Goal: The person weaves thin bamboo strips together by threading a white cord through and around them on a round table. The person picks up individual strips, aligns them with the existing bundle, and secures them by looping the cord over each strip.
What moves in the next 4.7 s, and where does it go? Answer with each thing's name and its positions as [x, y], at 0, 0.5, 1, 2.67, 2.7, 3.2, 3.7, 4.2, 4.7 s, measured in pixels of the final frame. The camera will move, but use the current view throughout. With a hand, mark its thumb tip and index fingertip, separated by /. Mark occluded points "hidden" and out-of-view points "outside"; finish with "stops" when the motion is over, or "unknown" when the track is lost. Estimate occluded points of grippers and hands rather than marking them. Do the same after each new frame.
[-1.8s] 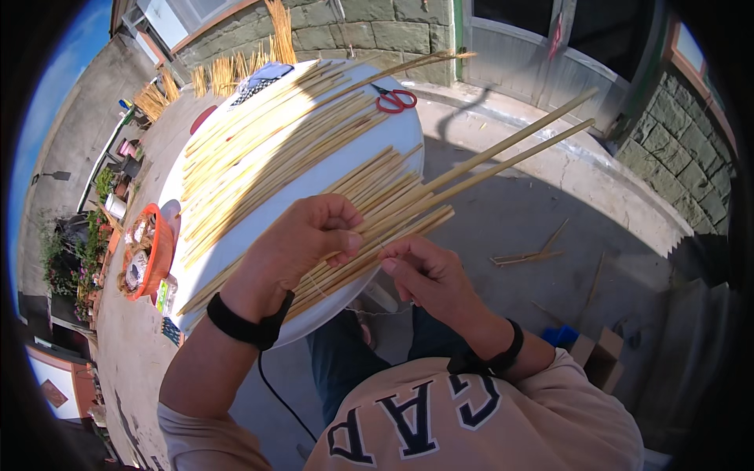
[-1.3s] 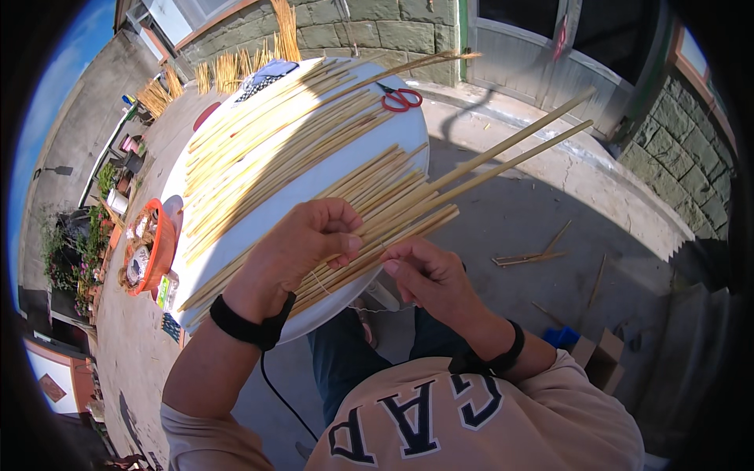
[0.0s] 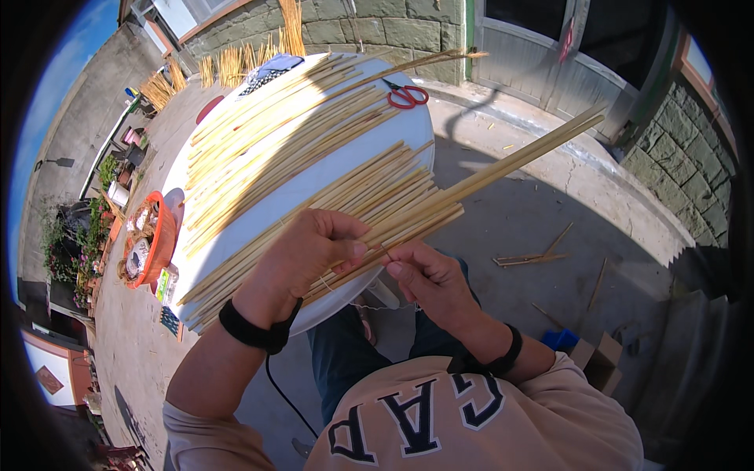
pair of bamboo strips: [383, 228] [383, 246] [389, 255] [394, 307] [393, 307] [372, 254] [381, 257] [373, 254] [379, 261]
white cord with needle: [377, 307] [375, 307] [373, 306] [303, 252] [302, 252] [357, 308] [385, 315] stops
left hand: [364, 250]/[369, 239] [368, 259]/[373, 246] [373, 270]/[385, 257] [365, 308]/[389, 289] [364, 309]/[387, 288] [359, 261]/[366, 256] [369, 266]/[374, 260] [360, 260]/[361, 253] [368, 273]/[370, 259]
right hand: [392, 268]/[388, 266] [394, 270]/[388, 271] [399, 271]/[393, 268] [399, 293]/[402, 284] [399, 292]/[401, 285] [384, 275]/[381, 275] [390, 265]/[390, 268] [385, 262]/[383, 264] [392, 267]/[389, 271]

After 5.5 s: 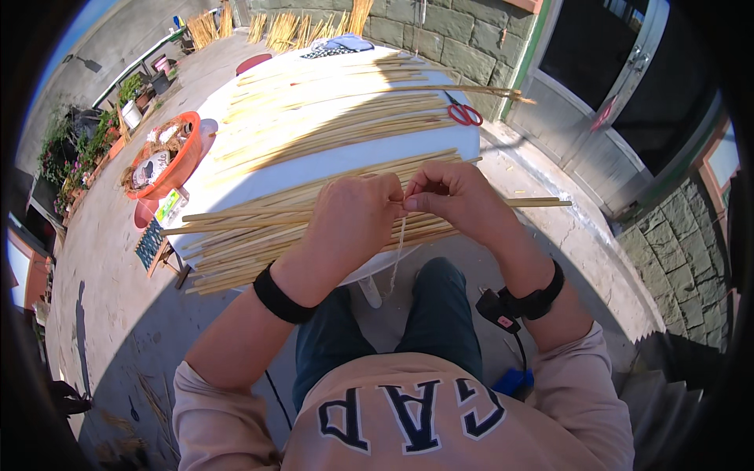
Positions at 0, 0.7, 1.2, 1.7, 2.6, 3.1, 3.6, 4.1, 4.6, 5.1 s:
pair of bamboo strips: [395, 207] [367, 173] [346, 179] [304, 136] [313, 132] [313, 133] [320, 148] [331, 165] [320, 173] [341, 166]
white cord with needle: [397, 257] [390, 245] [357, 164] [490, 83] [332, 186] [385, 53] [407, 16] [413, 48] [398, 58] [388, 79]
mat of threaded bamboo strips: [324, 230] [324, 230] [324, 230] [324, 230] [324, 230] [324, 230] [324, 230] [324, 230] [324, 230] [343, 215]
left hand: [397, 206]/[389, 200] [378, 173]/[369, 168] [352, 180]/[344, 175] [303, 135]/[296, 131] [308, 135]/[306, 124] [312, 134]/[307, 129] [321, 150]/[316, 147] [324, 172]/[321, 167] [315, 175]/[314, 170] [354, 204]/[336, 169]
right hand: [409, 204]/[413, 198] [391, 161]/[396, 158] outside/[418, 1] unknown

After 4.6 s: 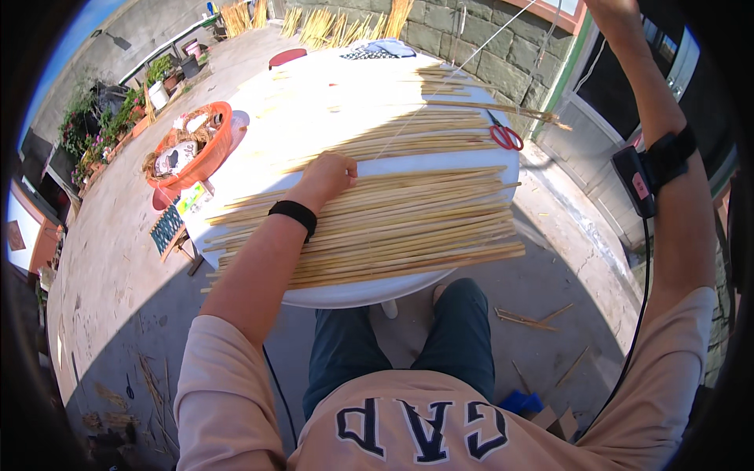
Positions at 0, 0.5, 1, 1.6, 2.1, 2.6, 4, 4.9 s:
pair of bamboo strips: [357, 180] [381, 177] hidden hidden hidden hidden hidden hidden
white cord with needle: [454, 73] [438, 92] [433, 92] [451, 140] [455, 143] [456, 143] [454, 141] [452, 147]
mat of threaded bamboo strips: [365, 233] [381, 220] [381, 219] [368, 227] stops
left hand: [351, 182]/[351, 176] [391, 217]/[375, 178] [400, 224]/[377, 179] [353, 241]/[333, 197] [360, 238]/[338, 195] unknown
right hand: outside outside [473, 11]/[476, 10] [480, 118]/[483, 114] [426, 190]/[418, 178] [414, 202]/[408, 189] [412, 162]/[410, 155] [449, 188]/[442, 174]

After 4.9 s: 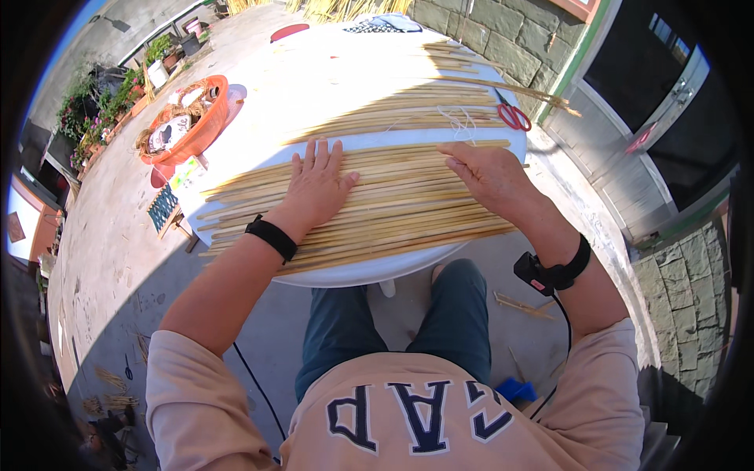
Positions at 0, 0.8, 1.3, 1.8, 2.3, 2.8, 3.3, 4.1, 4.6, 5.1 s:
white cord with needle: [459, 122] [463, 143] [465, 142] [464, 140] [462, 141] [461, 143] [464, 147] hidden hidden [559, 270]
left hand: [353, 173]/[336, 143] [375, 276]/[354, 217] [381, 276]/[354, 221] [387, 280]/[363, 222] [382, 282]/[360, 219] [369, 279]/[338, 216] [338, 206]/[333, 164] [395, 188]/[369, 146] [387, 189]/[362, 148] unknown
right hand: [454, 164]/[447, 150] [446, 239]/[441, 213] [462, 229]/[451, 200] [468, 228]/[454, 203] [461, 226]/[452, 202] [501, 203]/[500, 182] [548, 167]/[539, 163] unknown

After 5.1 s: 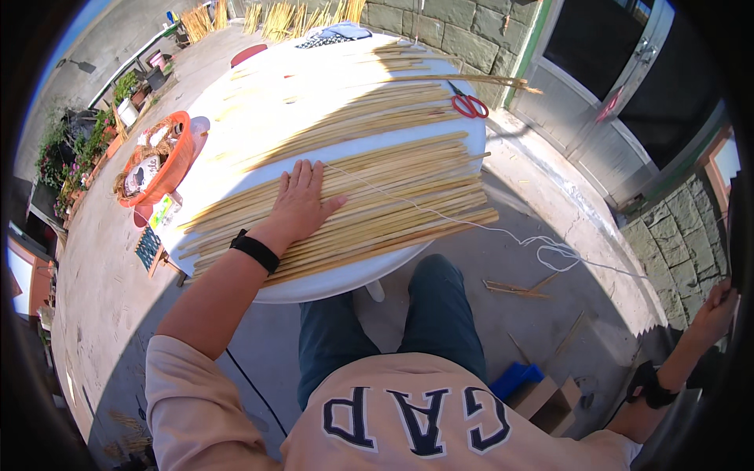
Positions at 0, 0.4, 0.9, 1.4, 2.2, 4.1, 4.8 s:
white cord with needle: [536, 245] [486, 272] [446, 249] [445, 238] [441, 248] [437, 234] [440, 239]
pair of bamboo strips: hidden hidden hidden [326, 146] [325, 152] [310, 159] [315, 156]

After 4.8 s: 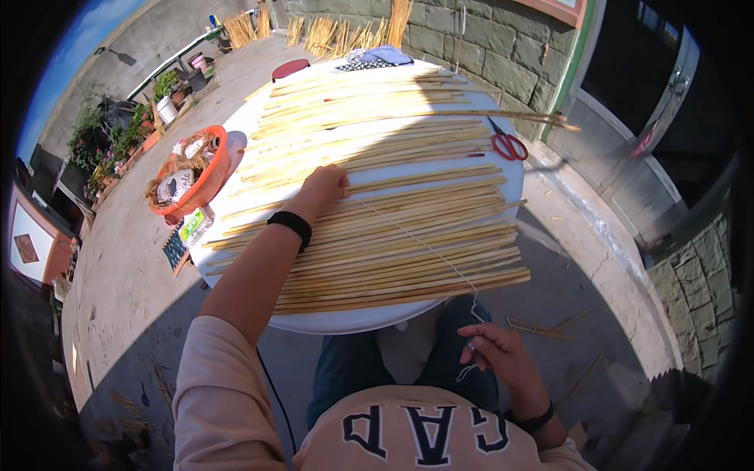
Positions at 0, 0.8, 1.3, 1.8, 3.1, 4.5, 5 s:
white cord with needle: [471, 286] [476, 291] [476, 289] [468, 291] [452, 277] [455, 280] [458, 284]
pair of bamboo strips: [356, 186] [376, 145] [473, 316] [486, 327] [469, 324] [466, 332] [469, 331]
left hand: [347, 195]/[344, 188] [335, 162]/[327, 161] [397, 338]/[394, 331] [434, 352]/[433, 347] [438, 343]/[441, 345] [427, 356]/[428, 350] [427, 347]/[429, 347]
right hand: [476, 341]/[463, 332] [477, 332]/[470, 322] [458, 337]/[455, 326] [472, 342]/[468, 335] [467, 347]/[467, 341] [486, 325]/[495, 331] [484, 325]/[494, 333]

